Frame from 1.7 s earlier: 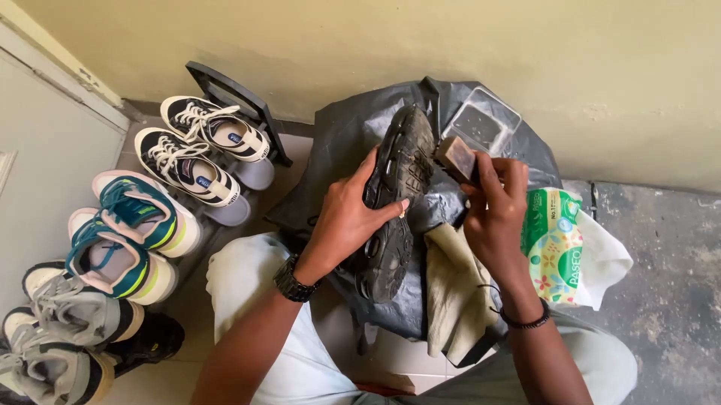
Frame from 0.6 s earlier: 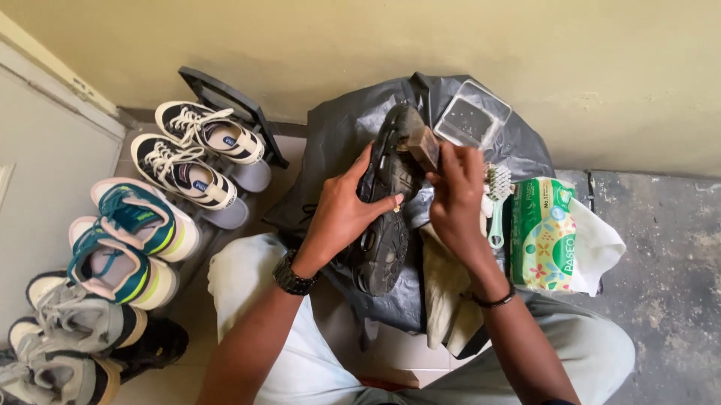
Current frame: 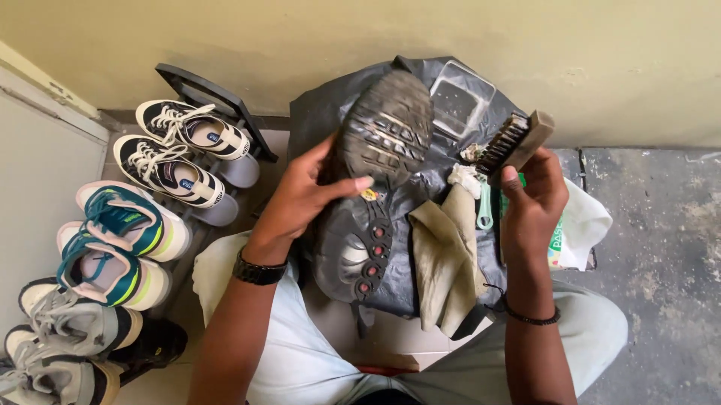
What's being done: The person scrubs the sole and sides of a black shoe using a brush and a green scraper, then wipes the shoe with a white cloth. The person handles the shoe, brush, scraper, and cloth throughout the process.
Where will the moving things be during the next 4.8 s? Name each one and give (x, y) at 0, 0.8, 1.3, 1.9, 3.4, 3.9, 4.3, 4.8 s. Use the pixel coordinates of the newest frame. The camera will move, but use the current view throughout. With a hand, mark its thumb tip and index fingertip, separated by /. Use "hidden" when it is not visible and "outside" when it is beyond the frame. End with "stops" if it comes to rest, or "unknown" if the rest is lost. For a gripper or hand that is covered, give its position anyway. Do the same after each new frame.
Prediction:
black shoe: (370, 186) (386, 184) (398, 187) (415, 200) (405, 200) (408, 203) stops
wooden shoe brush: (514, 146) (515, 120) (475, 130) (480, 141) (435, 142) (420, 176) (429, 175) (467, 120)
left hand: (375, 188)/(360, 130) (360, 146)/(409, 163) (405, 161)/(387, 135) (435, 197)/(415, 151) (425, 209)/(381, 142) (423, 218)/(387, 142) (424, 222)/(394, 145) (425, 227)/(400, 141)
right hand: (507, 165)/(520, 146) (519, 140)/(512, 122) (480, 147)/(476, 129) (489, 155)/(488, 128) (446, 153)/(457, 126) (428, 186)/(437, 159) (443, 186)/(454, 164) (479, 132)/(493, 102)

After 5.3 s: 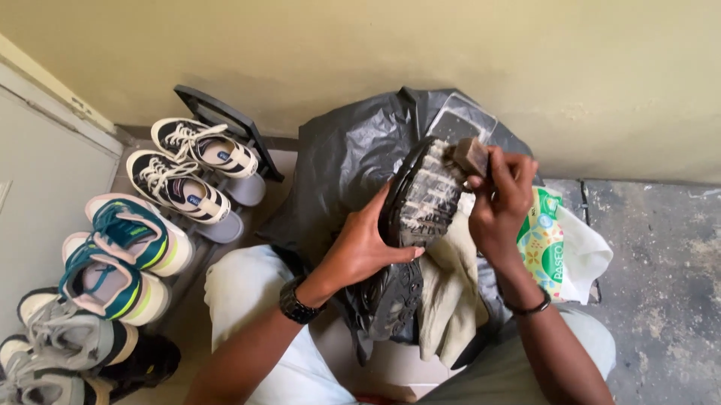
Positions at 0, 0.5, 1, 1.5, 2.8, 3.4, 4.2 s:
black shoe: (412, 234) (403, 222) (396, 211) (394, 207) (397, 208) (390, 200) (400, 194)
wooden shoe brush: (471, 159) (456, 185) (440, 198) (440, 193) (452, 188) (451, 186) (411, 217)
left hand: (427, 251)/(403, 165) (421, 236)/(390, 158) (411, 224)/(375, 147) (407, 224)/(377, 144) (410, 223)/(381, 138) (405, 215)/(360, 130) (413, 217)/(375, 132)
right hand: (475, 170)/(490, 149) (463, 196)/(476, 174) (446, 207)/(458, 187) (450, 201)/(458, 180) (455, 200)/(468, 178) (452, 198)/(465, 174) (427, 222)/(430, 202)

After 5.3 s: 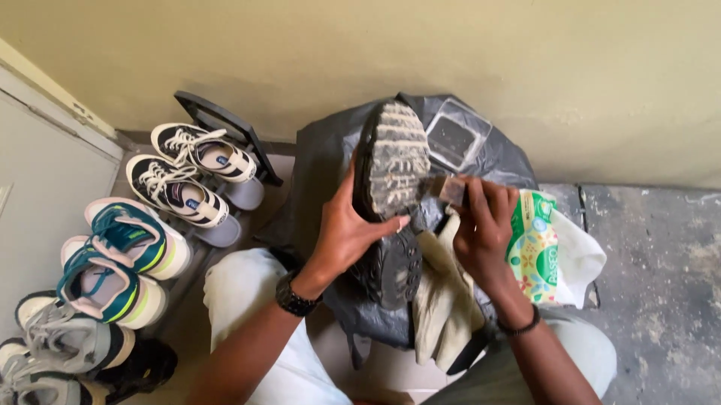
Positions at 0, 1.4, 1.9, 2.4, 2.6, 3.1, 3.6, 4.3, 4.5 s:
black shoe: (391, 202) (405, 206) (409, 207) (410, 213) (412, 212) (410, 216) (412, 224) (399, 220) (402, 219)
wooden shoe brush: (449, 190) (448, 205) (470, 192) (469, 193) (495, 175) (481, 177) (461, 174) (426, 159) (471, 159)
left hand: (412, 217)/(357, 140) (418, 225)/(370, 142) (421, 231)/(382, 146) (420, 244)/(390, 157) (423, 239)/(390, 150) (422, 237)/(389, 152) (421, 249)/(394, 160) (410, 248)/(381, 157) (409, 249)/(378, 157)
right hand: (459, 200)/(465, 180) (474, 207)/(476, 190) (486, 198)/(491, 180) (482, 193)/(487, 178) (504, 184)/(517, 160) (484, 181)/(496, 155) (469, 173)/(482, 143) (456, 147)/(470, 109) (496, 152)/(508, 118)

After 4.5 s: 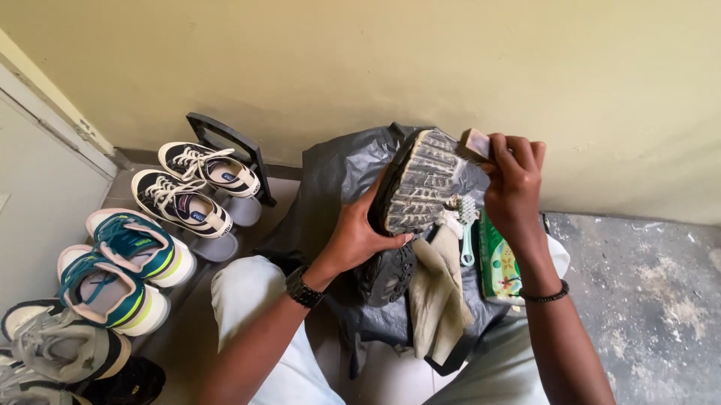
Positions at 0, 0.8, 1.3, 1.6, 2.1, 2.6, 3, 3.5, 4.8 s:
black shoe: (410, 211) (408, 217) (402, 211) (409, 204) (388, 185) (381, 181) (381, 184) (380, 181) (414, 208)
wooden shoe brush: (474, 147) (475, 162) (458, 175) (480, 158) (496, 166) (438, 206) (431, 222) stops
green plastic brush with white bristles: (466, 227) (466, 227) (466, 227) (466, 227) (466, 227) (466, 227) (466, 227) (470, 218) (485, 188)
left hand: (416, 236)/(390, 162) (416, 241)/(391, 164) (417, 226)/(386, 157) (424, 220)/(391, 151) (408, 202)/(364, 141) (399, 195)/(350, 138) (399, 199)/(352, 140) (400, 197)/(352, 138) (428, 228)/(388, 162)
right hand: (481, 161)/(489, 135) (485, 176)/(498, 146) (449, 197)/(458, 176) (436, 209)/(449, 180) (483, 193)/(496, 172) (415, 225)/(421, 217) (423, 232)/(425, 224) (468, 243)/(475, 228) (450, 189)/(456, 191)

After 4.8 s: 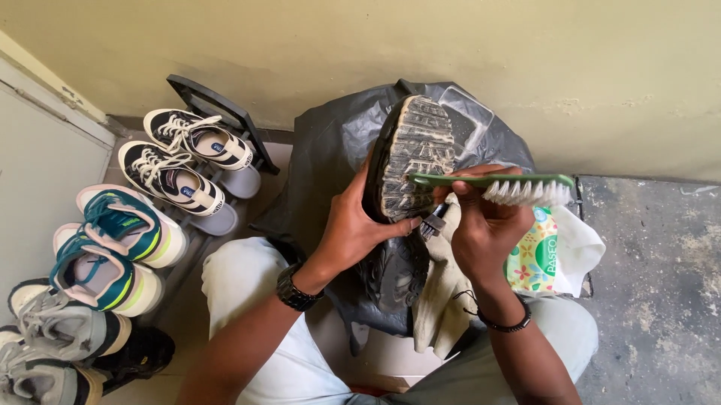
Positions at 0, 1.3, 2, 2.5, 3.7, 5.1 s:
black shoe: (408, 197) (407, 188) (397, 184) (387, 162) (563, 117) (554, 192)
green plastic brush with white bristles: (493, 186) (502, 208) (506, 199) (513, 182) outside outside
left hand: (423, 222)/(377, 137) (417, 214)/(386, 130) (412, 210)/(379, 129) (387, 195)/(370, 129) (537, 156)/(580, 92) (508, 279)/(498, 178)
right hand: (452, 176)/(460, 178) (457, 188)/(465, 202) (469, 183)/(471, 190) (467, 184)/(476, 177) outside/(716, 155) (697, 152)/(694, 156)

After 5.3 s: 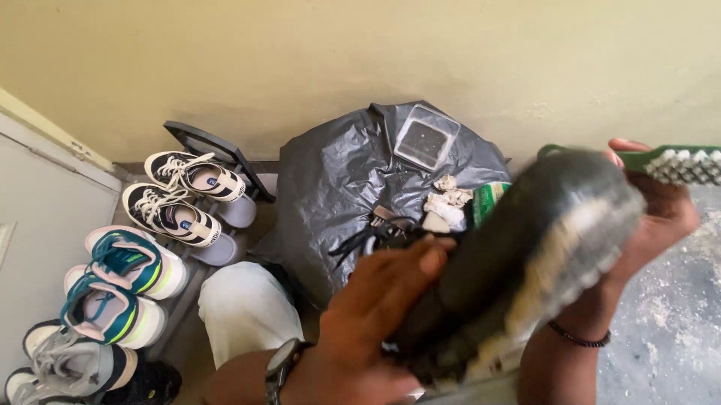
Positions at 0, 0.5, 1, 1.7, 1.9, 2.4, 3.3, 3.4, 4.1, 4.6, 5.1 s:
black shoe: (513, 276) (433, 195) (374, 165) (344, 163) (345, 168) (353, 173) (367, 181) stops
green plastic brush with white bristles: (642, 162) (600, 183) (433, 183) (409, 204) stops
crumpled white tissue: (446, 209) (446, 209) (446, 209) (446, 209) (443, 205) (449, 187) (419, 184) (414, 183) (395, 181) (399, 189) (420, 191)
left hand: (444, 361)/(430, 261) (432, 268)/(380, 172) (390, 201)/(344, 133) (360, 183)/(316, 115) (362, 187)/(319, 120) (369, 192)/(335, 123) (378, 206)/(356, 136) (377, 204)/(355, 134) (376, 208)/(357, 138) (374, 209)/(356, 137) (371, 208)/(348, 138)
right hand: (609, 149)/(609, 145) (566, 198)/(563, 169) (436, 192)/(449, 180) (461, 197)/(450, 190) (448, 217)/(438, 203) (449, 192)/(453, 170) (415, 179)/(422, 162) (411, 182)/(418, 162) (388, 184)/(385, 171) (394, 183)/(388, 178) (417, 183)/(419, 173)

